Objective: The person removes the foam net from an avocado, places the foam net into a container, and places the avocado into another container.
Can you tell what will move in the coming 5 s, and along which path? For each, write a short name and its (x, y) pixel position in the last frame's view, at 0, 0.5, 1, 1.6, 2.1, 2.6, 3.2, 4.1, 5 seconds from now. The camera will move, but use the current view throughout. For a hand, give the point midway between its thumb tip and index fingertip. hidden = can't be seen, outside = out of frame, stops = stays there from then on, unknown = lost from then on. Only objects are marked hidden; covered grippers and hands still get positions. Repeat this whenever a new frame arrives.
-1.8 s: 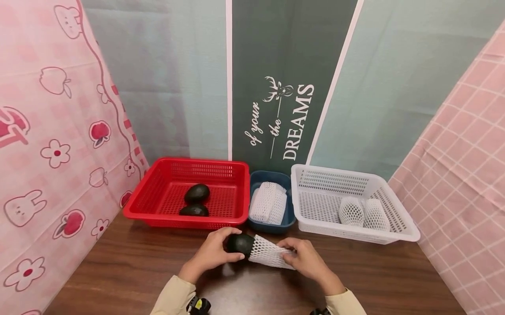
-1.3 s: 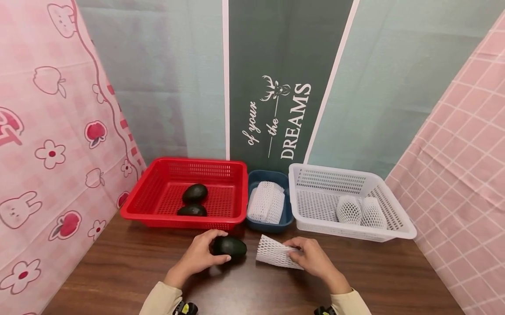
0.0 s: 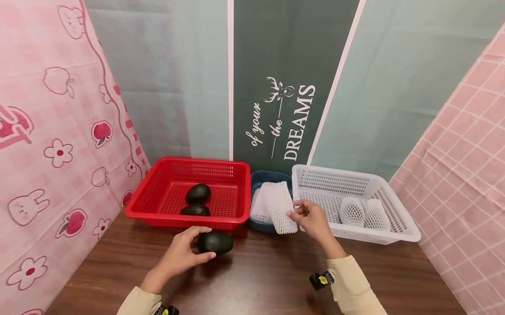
dark green avocado: (215, 242) (208, 239) (203, 236) (205, 230) (210, 216) (211, 205) (223, 212) stops
white foam net: (280, 208) (282, 197) stops
left hand: (216, 246) (209, 244) (203, 242) (205, 235) (212, 219) (215, 205) (217, 206) (238, 218) (258, 226)
right hand: (296, 212) (298, 196) (294, 201) (293, 206) (279, 214) (264, 216) (260, 218) (292, 212) (324, 209)

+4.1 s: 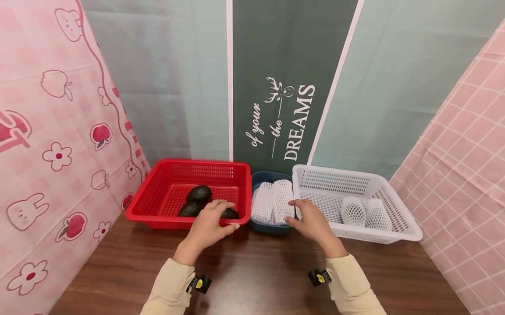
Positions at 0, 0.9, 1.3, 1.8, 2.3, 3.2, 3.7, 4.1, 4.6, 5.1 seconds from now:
dark green avocado: (353, 213) (353, 213) hidden hidden hidden hidden hidden (349, 202) (346, 202) (344, 201)
white foam net: (353, 211) (353, 211) (353, 211) (349, 209) (348, 208) (348, 202) (347, 202) (347, 196) (345, 198) (343, 198)
left hand: (239, 219) (260, 227) (269, 232) (282, 233) (289, 236) (287, 238) (284, 237) (282, 228) (279, 229) (273, 229)
right hand: (293, 213) (326, 210) (341, 208) (349, 210) (355, 211) (349, 219) (348, 217) (347, 208) (345, 209) (343, 207)

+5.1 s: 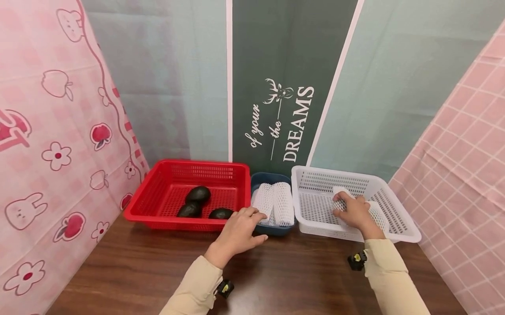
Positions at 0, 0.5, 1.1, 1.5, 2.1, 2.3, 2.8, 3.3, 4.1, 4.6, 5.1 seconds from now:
dark green avocado: (343, 202) (338, 199) (329, 198) (318, 206) (309, 214) (304, 218) (292, 226) (278, 236) (267, 246) (270, 245) (273, 243)
white foam net: (342, 198) (336, 196) (327, 196) (317, 204) (307, 212) (303, 216) (290, 224) (275, 235) (265, 245) (268, 244) (273, 243)
left hand: (272, 229) (266, 230) (253, 230) (246, 233) (240, 239) (239, 241) (230, 248) (223, 249) (215, 250) (214, 249) (224, 250)
right hand: (342, 208) (341, 206) (334, 202) (324, 208) (314, 218) (310, 222) (298, 232) (286, 243) (274, 251) (279, 248) (285, 248)

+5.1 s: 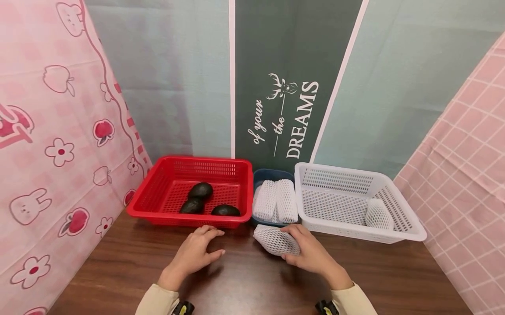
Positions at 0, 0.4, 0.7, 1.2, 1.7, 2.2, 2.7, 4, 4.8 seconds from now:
dark green avocado: (276, 241) (276, 242) (276, 241) (277, 242) (276, 243) (276, 244) (273, 245) (262, 242) (256, 246)
left hand: (227, 247) (244, 243) (250, 238) (256, 236) (260, 245) (263, 247) (268, 248) (264, 244) (260, 249)
right hand: (287, 246) (292, 246) (294, 247) (297, 247) (297, 244) (299, 244) (299, 246) stops

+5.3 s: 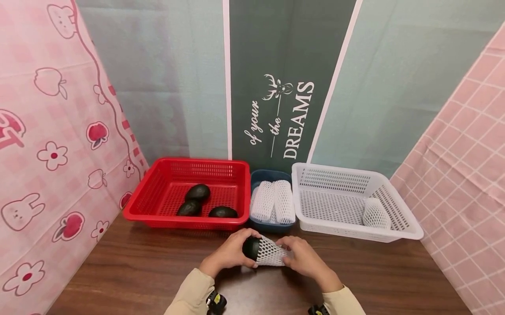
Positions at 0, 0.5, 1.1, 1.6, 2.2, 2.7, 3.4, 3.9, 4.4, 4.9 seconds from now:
dark green avocado: (257, 249) (257, 250) (248, 250) (244, 250) (240, 249) (232, 249) (219, 246) (213, 246) stops
white foam net: (271, 253) (271, 253) (282, 252) (287, 252) (286, 246) (285, 226) (269, 198) stops
left hand: (263, 255) (263, 257) (251, 255) unknown
right hand: (285, 255) (285, 255) (298, 255) (305, 255) (304, 249) (298, 225) (282, 194) (285, 194) (288, 197) (284, 202)

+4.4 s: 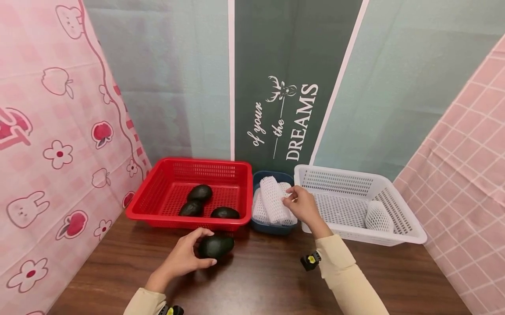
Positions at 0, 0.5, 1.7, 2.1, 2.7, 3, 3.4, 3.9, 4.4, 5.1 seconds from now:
dark green avocado: (215, 246) (215, 243) (209, 210) (205, 205) (203, 209) stops
left hand: (218, 252) (216, 247) (212, 214) (213, 205) (215, 208) (227, 210) (243, 217) (257, 222) (271, 229) (283, 237)
right hand: (291, 198) (286, 204) (258, 216) (248, 218) (250, 222) (259, 223) (278, 220) (300, 217) (318, 217) (340, 217)

